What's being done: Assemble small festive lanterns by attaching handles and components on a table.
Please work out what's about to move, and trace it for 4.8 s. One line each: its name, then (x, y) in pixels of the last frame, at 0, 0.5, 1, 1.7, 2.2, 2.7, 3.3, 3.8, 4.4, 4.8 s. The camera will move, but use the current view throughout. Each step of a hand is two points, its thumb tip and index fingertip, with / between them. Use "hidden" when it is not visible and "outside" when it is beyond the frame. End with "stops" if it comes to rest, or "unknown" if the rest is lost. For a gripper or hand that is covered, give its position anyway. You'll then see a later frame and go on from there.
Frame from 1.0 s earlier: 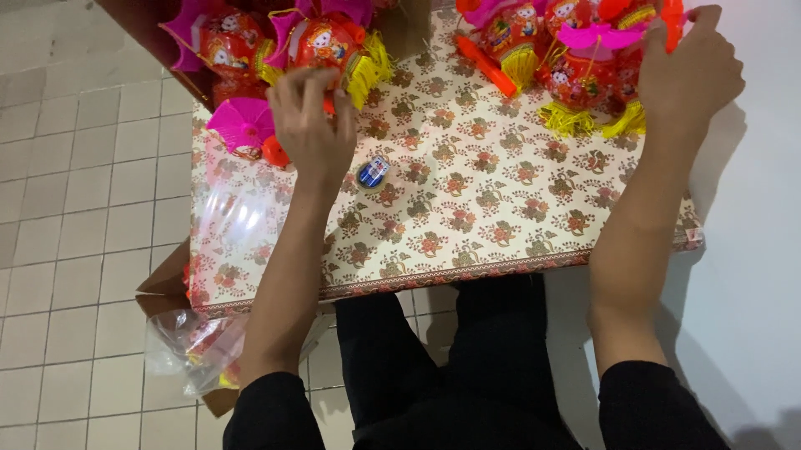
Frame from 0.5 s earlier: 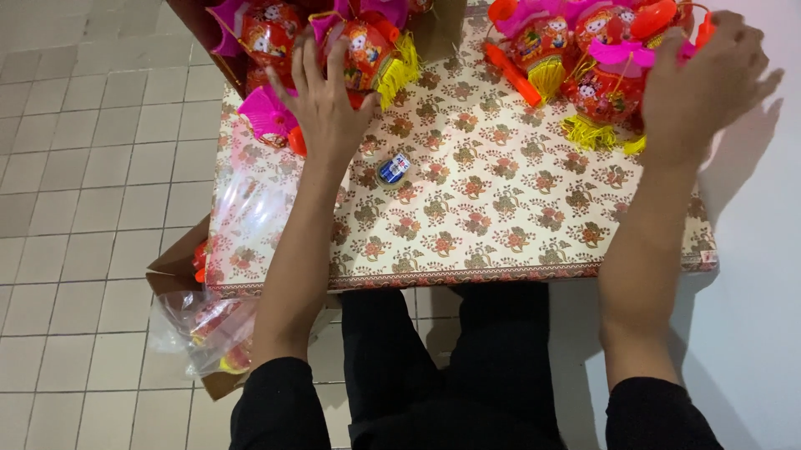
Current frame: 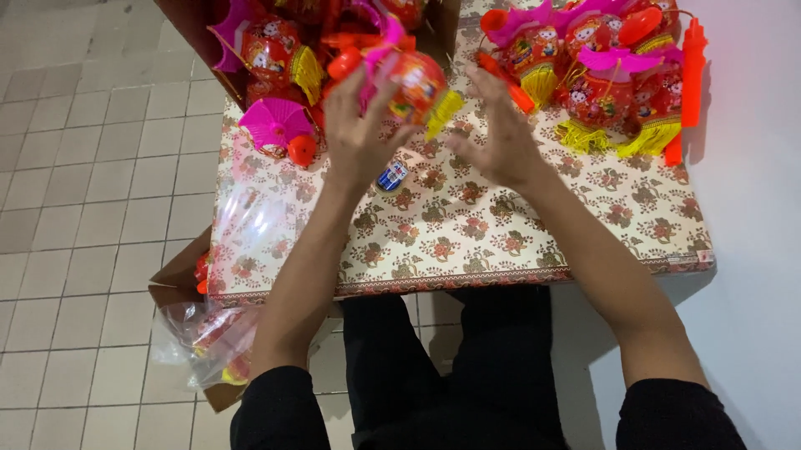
red lantern with pink roof and yellow tassel: (411, 85) (477, 109) (514, 96) (471, 115) (467, 113) (472, 110) (465, 110) stops
orange tubular lantern handle: (340, 65) (440, 142) (377, 113) (404, 119) (427, 139) (432, 146) (433, 141) (430, 138) (422, 146) (426, 139)
left hand: (425, 116)/(392, 70) (457, 157)/(403, 86) (393, 107)/(393, 87) (415, 125)/(398, 122) (435, 144)/(428, 127) (424, 150)/(416, 155) (431, 142)/(433, 125) (435, 145)/(436, 124) (436, 153)/(430, 129) (435, 147)/(427, 128)
right hand: (442, 140)/(470, 70) (478, 141)/(490, 80) (534, 120)/(543, 60) (470, 131)/(472, 79) (428, 145)/(443, 125) (430, 152)/(448, 137) (437, 141)/(453, 130) (445, 132)/(457, 133) (443, 138)/(460, 136) (448, 138)/(460, 137)

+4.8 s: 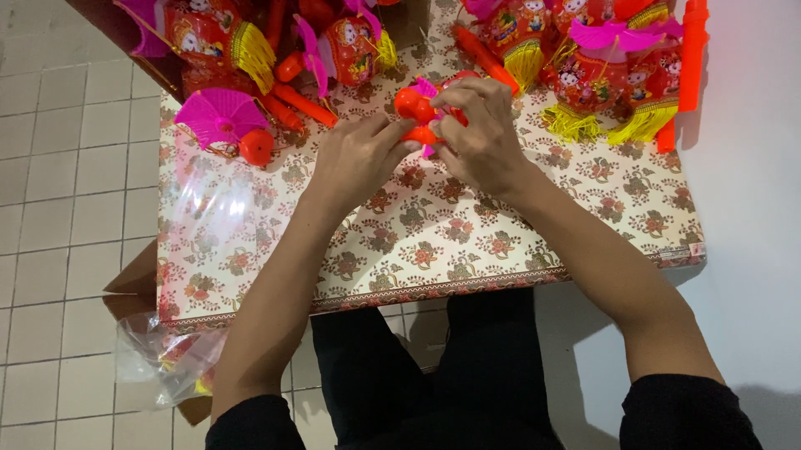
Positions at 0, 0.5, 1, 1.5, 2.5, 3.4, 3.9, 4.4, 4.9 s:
orange tubular lantern handle: (411, 135) (411, 133) (402, 141) (397, 148) (371, 123) (391, 130) (392, 127) (386, 124) (398, 124)
pair of blue batteries: (372, 181) (372, 181) (372, 181) (372, 181) (372, 181) (374, 183) (379, 179) (416, 126) (413, 138)
small orange handle cap: (431, 136) (435, 134) (429, 136) (426, 144) hidden hidden hidden (436, 167) (436, 167)
left hand: (421, 144)/(411, 123) (419, 142)/(412, 120) (422, 162)/(408, 121) (416, 150)/(409, 127) (367, 120)/(390, 109) (397, 128)/(403, 116) (392, 129)/(396, 114) (396, 129)/(403, 110) (402, 131)/(411, 111)
right hand: (434, 132)/(449, 131) (425, 143)/(427, 115) (424, 139)/(426, 122) (422, 136)/(444, 134) (381, 173)/(385, 164) (380, 189)/(375, 158) (375, 187)/(386, 176) (426, 128)/(424, 117) (417, 135)/(415, 112)

